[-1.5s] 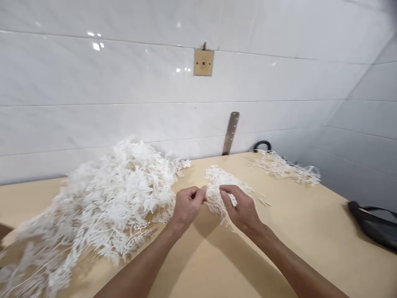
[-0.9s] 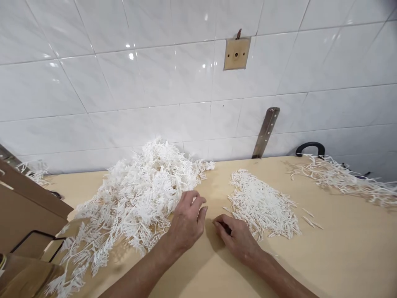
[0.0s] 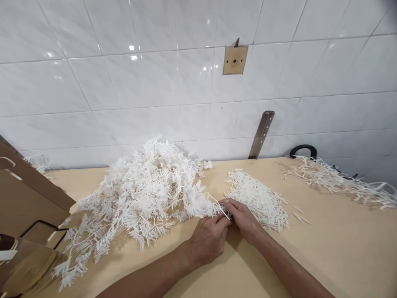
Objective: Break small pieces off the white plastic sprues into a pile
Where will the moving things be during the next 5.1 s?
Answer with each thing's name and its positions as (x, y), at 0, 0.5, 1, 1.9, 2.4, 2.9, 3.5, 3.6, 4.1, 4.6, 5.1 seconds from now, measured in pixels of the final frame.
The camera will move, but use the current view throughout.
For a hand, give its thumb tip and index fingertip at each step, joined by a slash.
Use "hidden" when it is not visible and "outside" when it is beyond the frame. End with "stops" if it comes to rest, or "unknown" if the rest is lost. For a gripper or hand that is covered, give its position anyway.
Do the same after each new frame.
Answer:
white plastic leafy sprue: (202, 204) (216, 205) (212, 209) (206, 206) (210, 204) (212, 200) stops
left hand: (224, 228)/(232, 228) (219, 211)/(223, 218) (220, 207)/(218, 213) (201, 196)/(201, 204) (216, 214)/(211, 210) (216, 216)/(217, 219) (213, 211)/(213, 214) (214, 211)/(213, 213) (211, 210)/(208, 217) stops
right hand: (223, 200)/(221, 210) (228, 200)/(222, 204) (220, 217)/(216, 214) (221, 207)/(223, 215) (224, 205)/(225, 212) (222, 205)/(223, 219) (216, 212)/(220, 214) (215, 214)/(220, 215) (215, 214)/(218, 220) (217, 212)/(219, 224) (216, 213)/(218, 221)

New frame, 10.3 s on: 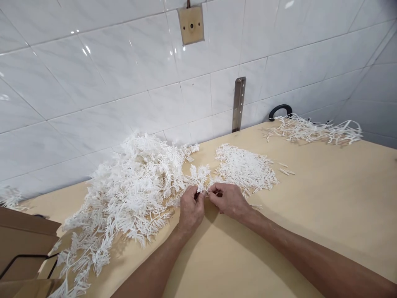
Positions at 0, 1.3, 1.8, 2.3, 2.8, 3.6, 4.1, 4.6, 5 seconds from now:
left hand: (203, 192)/(199, 201) (209, 195)/(203, 204) (209, 196)/(205, 204) (206, 197)/(201, 204) (208, 195)/(201, 204) (210, 198)/(205, 207) (207, 199)/(207, 207) (210, 194)/(202, 206) (210, 195)/(206, 207)
right hand: (211, 194)/(209, 197) (215, 193)/(214, 199) (216, 196)/(215, 199) (216, 195)/(215, 199) (238, 173)/(239, 172) (216, 194)/(215, 199) (215, 194)/(215, 199) (246, 165)/(246, 166) (218, 186)/(216, 185)

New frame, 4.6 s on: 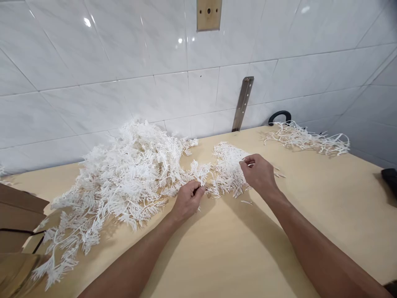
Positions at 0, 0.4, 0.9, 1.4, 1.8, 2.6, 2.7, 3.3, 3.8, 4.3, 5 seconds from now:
left hand: (205, 187)/(196, 197) (205, 188)/(199, 198) (203, 193)/(202, 200) (207, 192)/(208, 190) (210, 194)/(210, 198) (210, 190)/(205, 198) (210, 191)/(205, 198) (203, 187)/(200, 194) (205, 185)/(202, 193) (205, 186)/(204, 193) (208, 189)/(206, 196)
right hand: (242, 163)/(242, 164) (214, 179)/(212, 179) (208, 188)/(202, 186) (208, 188)/(209, 192) (211, 190)/(213, 195) (210, 191)/(209, 194) (211, 192)/(209, 195) (210, 187)/(208, 191) (237, 168)/(236, 167) (209, 186)/(205, 189) (214, 182)/(214, 185)

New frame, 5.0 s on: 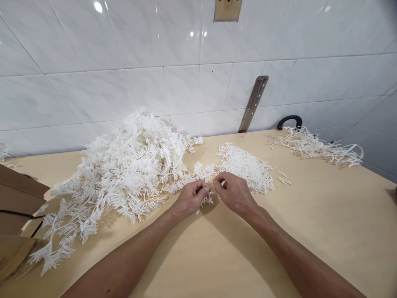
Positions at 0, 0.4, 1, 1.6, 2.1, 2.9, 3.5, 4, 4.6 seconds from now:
left hand: (210, 189)/(208, 196) (208, 184)/(205, 192) (207, 184)/(203, 192) (205, 181)/(201, 188) (208, 183)/(204, 182) (211, 192)/(207, 186) (213, 189)/(206, 192) (212, 185)/(203, 194) (212, 184)/(203, 195)
right hand: (217, 182)/(216, 186) (236, 171)/(234, 169) (213, 187)/(209, 192) (233, 170)/(233, 174) (220, 183)/(220, 188) (216, 186)/(217, 190) (215, 186)/(214, 188) stops

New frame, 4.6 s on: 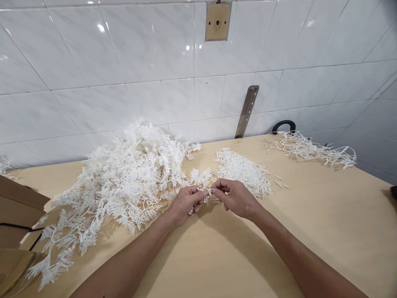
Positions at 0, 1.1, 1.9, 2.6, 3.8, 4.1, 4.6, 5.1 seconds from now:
left hand: (210, 191)/(202, 201) (207, 189)/(201, 198) (210, 190)/(199, 197) (211, 190)/(200, 199) (208, 188)/(200, 199) (204, 183)/(198, 195) (205, 185)/(195, 197) (202, 192)/(200, 197)
right hand: (214, 190)/(213, 194) (210, 190)/(208, 190) (210, 190)/(210, 195) (211, 193)/(213, 199) (233, 175)/(232, 177) (211, 187)/(209, 186) (209, 188)/(205, 191) (207, 192)/(207, 197)

